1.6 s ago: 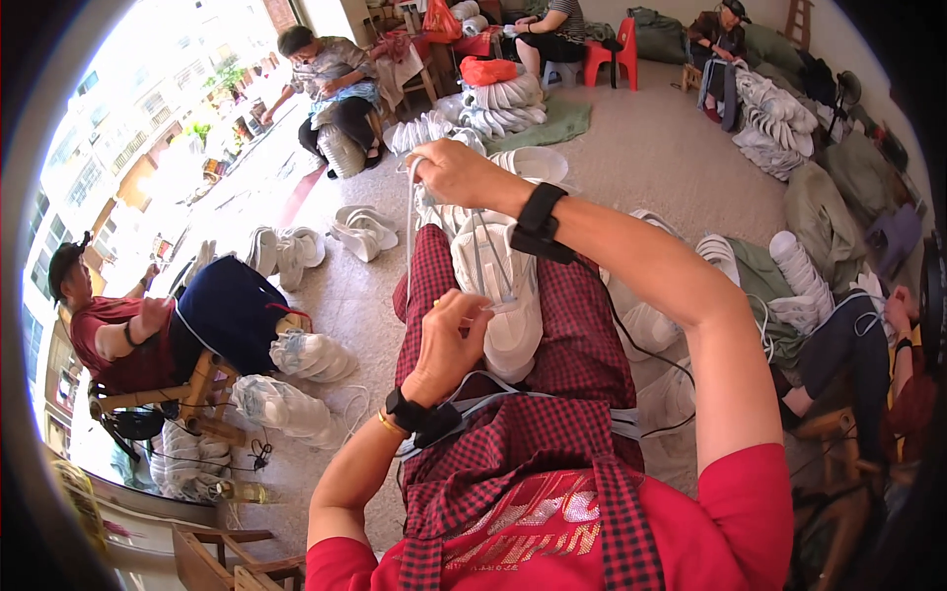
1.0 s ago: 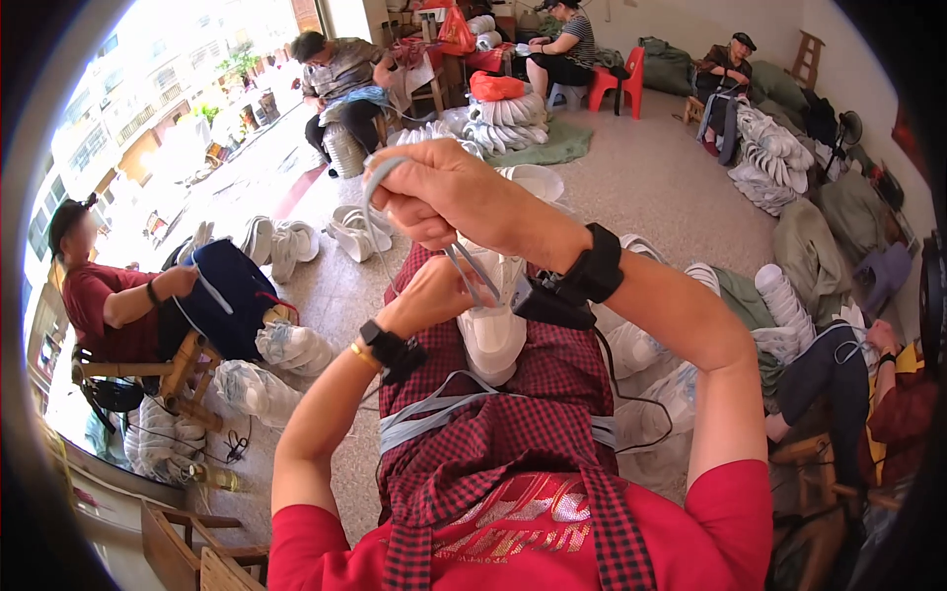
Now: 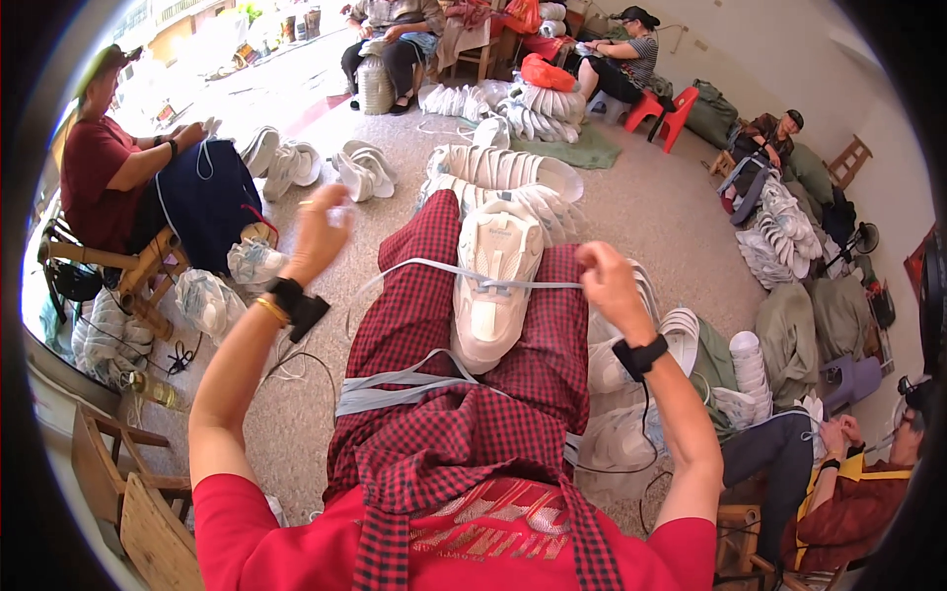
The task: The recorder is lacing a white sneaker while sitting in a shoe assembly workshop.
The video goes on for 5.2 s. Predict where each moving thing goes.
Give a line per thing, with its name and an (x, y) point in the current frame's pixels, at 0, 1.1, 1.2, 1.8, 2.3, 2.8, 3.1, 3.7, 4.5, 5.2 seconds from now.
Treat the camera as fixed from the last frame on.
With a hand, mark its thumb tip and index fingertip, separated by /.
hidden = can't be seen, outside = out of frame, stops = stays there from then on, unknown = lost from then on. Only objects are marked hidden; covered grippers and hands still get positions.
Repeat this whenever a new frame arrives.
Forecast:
light blue shoelace: (488, 282) (519, 443) (492, 271) (499, 307) (493, 297) (492, 298) (487, 297) (493, 292) (488, 296) (507, 294)
right hand: (591, 270)/(583, 258) (903, 345)/(903, 338) (911, 356)/(911, 354) (662, 313)/(660, 312) (532, 284)/(535, 279) (526, 285)/(527, 279) (526, 288)/(520, 275) (526, 283)/(524, 275) (517, 216)/(506, 230) (528, 245)/(518, 238)

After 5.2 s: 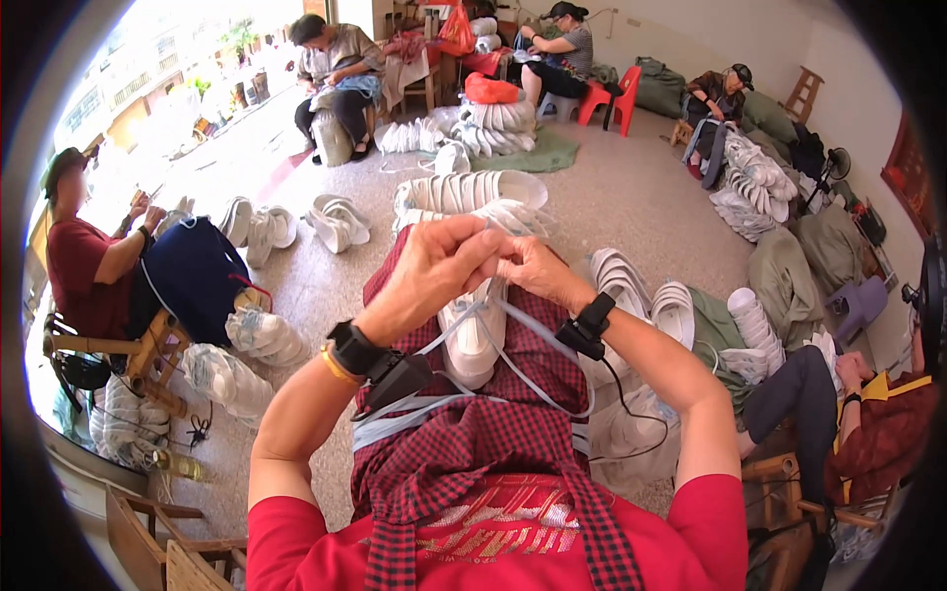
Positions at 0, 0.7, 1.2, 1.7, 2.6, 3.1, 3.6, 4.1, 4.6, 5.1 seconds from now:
left hand: (488, 229)/(497, 250) (324, 203)/(333, 203) (230, 251)/(231, 240) (433, 340)/(431, 328) (434, 299)/(425, 298) (425, 303)/(423, 292) (426, 303)/(423, 293) (427, 298)/(425, 295) (430, 294)/(427, 284) (368, 272)/(360, 281)
right hand: (487, 258)/(477, 254) (555, 223)/(537, 233) (681, 210)/(674, 208) (519, 360)/(517, 341) (547, 257)/(554, 264) (557, 268)/(550, 258) (521, 330)/(520, 323) (525, 277)/(522, 273) (523, 283)/(509, 273) (518, 288)/(508, 274)

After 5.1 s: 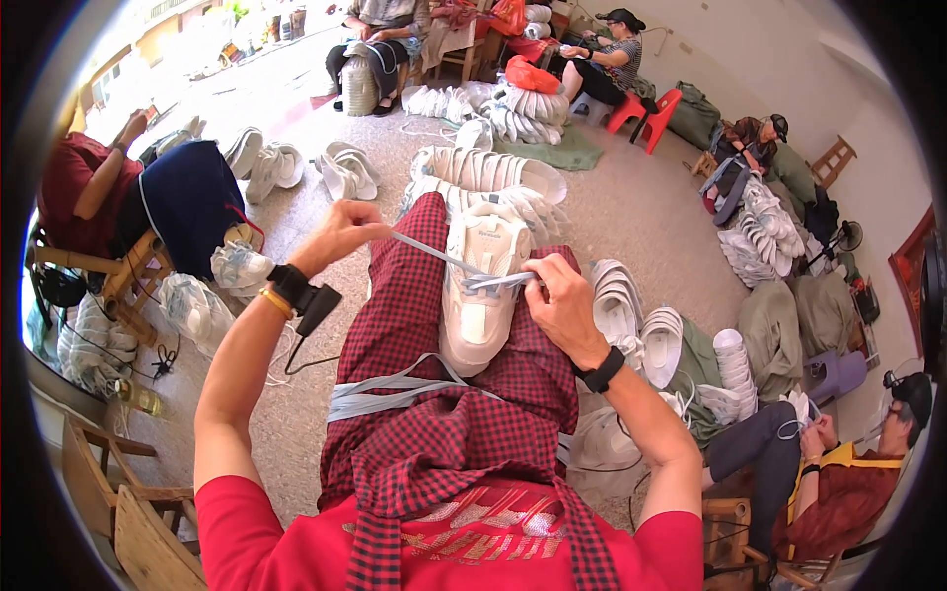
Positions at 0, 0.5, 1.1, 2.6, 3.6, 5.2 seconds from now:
light blue shoelace: (479, 276) (478, 276) (481, 275) (580, 348) (476, 294) (476, 293)
left hand: (382, 231)/(371, 239) (394, 252)/(397, 228) (442, 273)/(442, 252) (160, 162)/(166, 136) (447, 278)/(450, 274) (448, 276)/(454, 264)
right hand: (535, 284)/(529, 267) (522, 284)/(529, 281) (537, 262)/(548, 268) (863, 401)/(868, 384) (517, 276)/(521, 275) (507, 276)/(507, 263)

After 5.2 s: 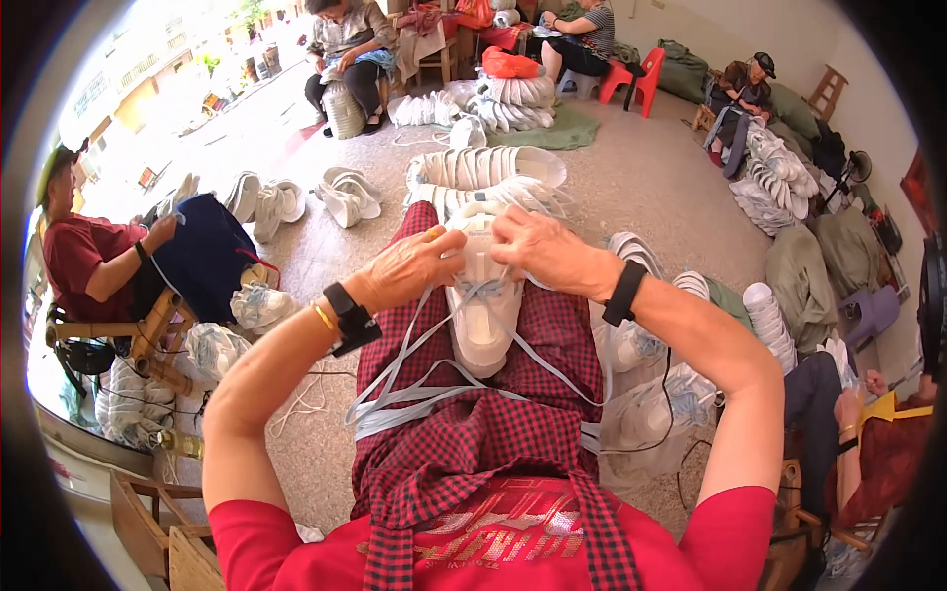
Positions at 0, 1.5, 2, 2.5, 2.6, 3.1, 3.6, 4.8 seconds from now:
light blue shoelace: (482, 293) (481, 292) (483, 293) (487, 270) stops
left hand: (452, 280)/(456, 267) (505, 185)/(508, 205) (490, 176)/(502, 192) (177, 229)/(182, 219) (165, 232)/(170, 221) (131, 240)/(138, 228) (408, 247)/(410, 232) (331, 254)/(342, 244)
right hand: (511, 270)/(508, 257) (512, 173)/(502, 186) (494, 249)/(482, 257) (747, 207)/(742, 200) (746, 206)/(742, 199) (746, 221)/(737, 219) (530, 298)/(520, 275) (630, 260)/(622, 252)

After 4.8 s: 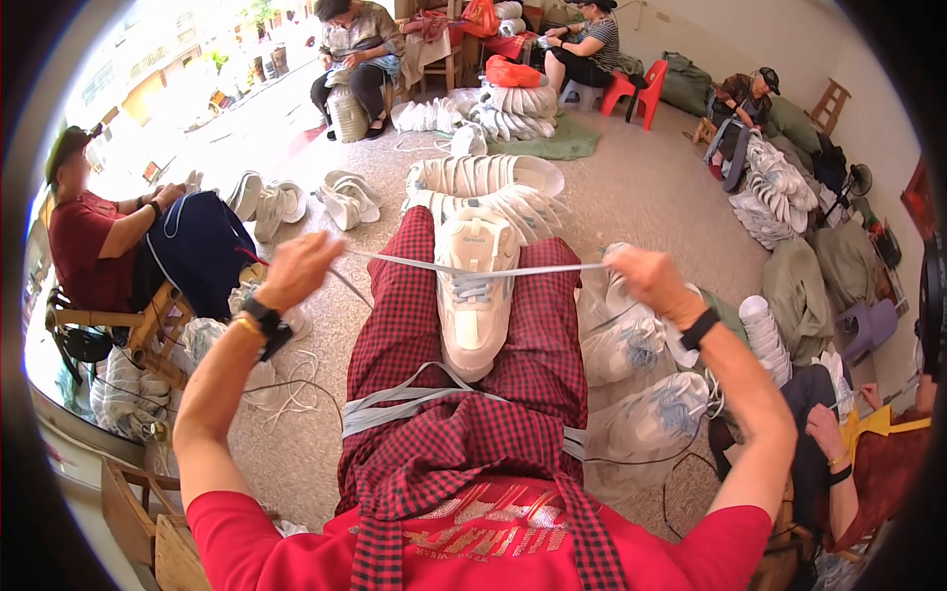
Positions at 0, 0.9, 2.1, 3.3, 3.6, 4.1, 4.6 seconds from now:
light blue shoelace: (473, 281) (460, 321) (478, 296) stops
left hand: (326, 256)/(337, 247) (84, 292)/(78, 274) (447, 210)/(453, 206) (404, 265)/(414, 257) (437, 270)/(443, 265) (439, 273)/(445, 264) (445, 272)/(451, 265)
right hand: (621, 269)/(612, 260) (743, 283)/(739, 277) (481, 269)/(486, 263) (510, 262)/(515, 258) (507, 259)/(512, 254) (512, 262)/(501, 249) (513, 266)/(499, 251)

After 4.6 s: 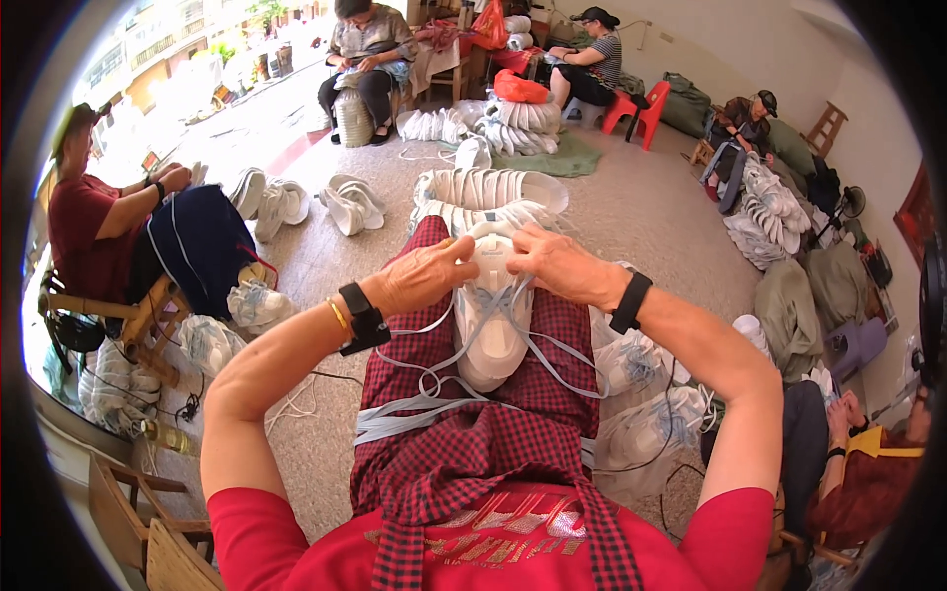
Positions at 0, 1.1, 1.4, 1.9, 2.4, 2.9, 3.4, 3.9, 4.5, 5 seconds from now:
white sneaker: (493, 304) (499, 306) (491, 307) (494, 302) (494, 303) (498, 304) (492, 305) (496, 325) (493, 311) (495, 312)
light blue shoelace: (494, 304) (498, 309) (492, 310) (495, 306) (492, 309) (496, 311) (491, 309) (476, 313) (489, 307) (488, 311)
left hand: (461, 283)/(468, 276) (476, 285)/(467, 283) (490, 236)/(495, 241) (384, 287)/(396, 287) (397, 308)/(406, 310) (411, 320)/(421, 320) (407, 326)/(418, 324) (468, 282)/(466, 275) (470, 276)/(468, 275) (479, 273)/(486, 268)
right hand: (528, 280)/(516, 265) (504, 189)/(498, 208) (517, 231)/(508, 234) (521, 273)/(522, 270) (526, 271)/(528, 269) (507, 275)/(508, 265) (480, 253)/(486, 249) (283, 232)/(290, 238) (508, 268)/(505, 261) (512, 272)/(505, 260)

